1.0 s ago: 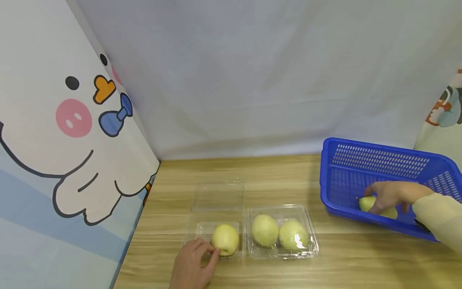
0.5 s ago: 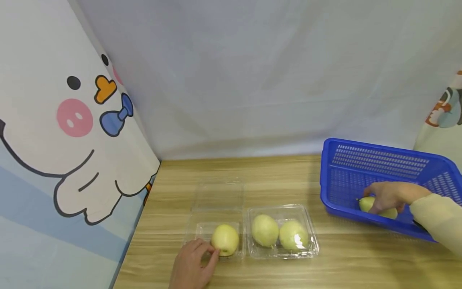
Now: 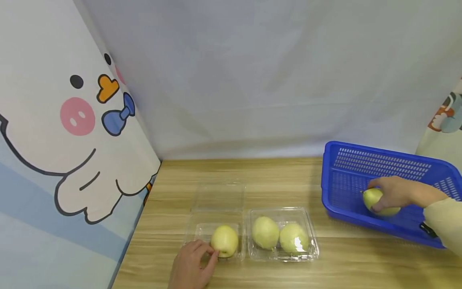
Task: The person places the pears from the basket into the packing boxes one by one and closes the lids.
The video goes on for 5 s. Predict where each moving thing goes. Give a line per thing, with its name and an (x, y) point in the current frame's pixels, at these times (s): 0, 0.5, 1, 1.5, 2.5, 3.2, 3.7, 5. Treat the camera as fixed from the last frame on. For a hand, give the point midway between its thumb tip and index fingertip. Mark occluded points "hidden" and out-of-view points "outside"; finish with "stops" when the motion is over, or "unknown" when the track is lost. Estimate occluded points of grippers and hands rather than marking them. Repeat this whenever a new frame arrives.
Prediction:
yellow-green pear: (380, 201) (377, 190) (367, 182) (344, 183) (294, 199) (260, 220) (238, 225) (202, 231)
right hand: (360, 196) (358, 186) (346, 180) (326, 181) (283, 199) (251, 218) (232, 223) (199, 229)

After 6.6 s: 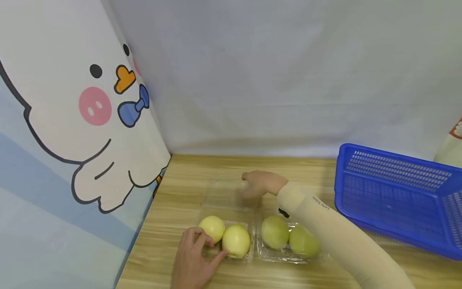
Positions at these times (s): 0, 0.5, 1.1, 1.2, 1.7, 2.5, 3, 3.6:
clear plastic clamshell box: (227, 220) (228, 219) (228, 220) (228, 219) (227, 220) (225, 233) (223, 234) hidden
left hand: (218, 245) (218, 244) (218, 243) (218, 243) (218, 239) (183, 221) (191, 232) unknown
right hand: (237, 184) (242, 183) (240, 180) (240, 175) (241, 172) (245, 245) (247, 250) unknown

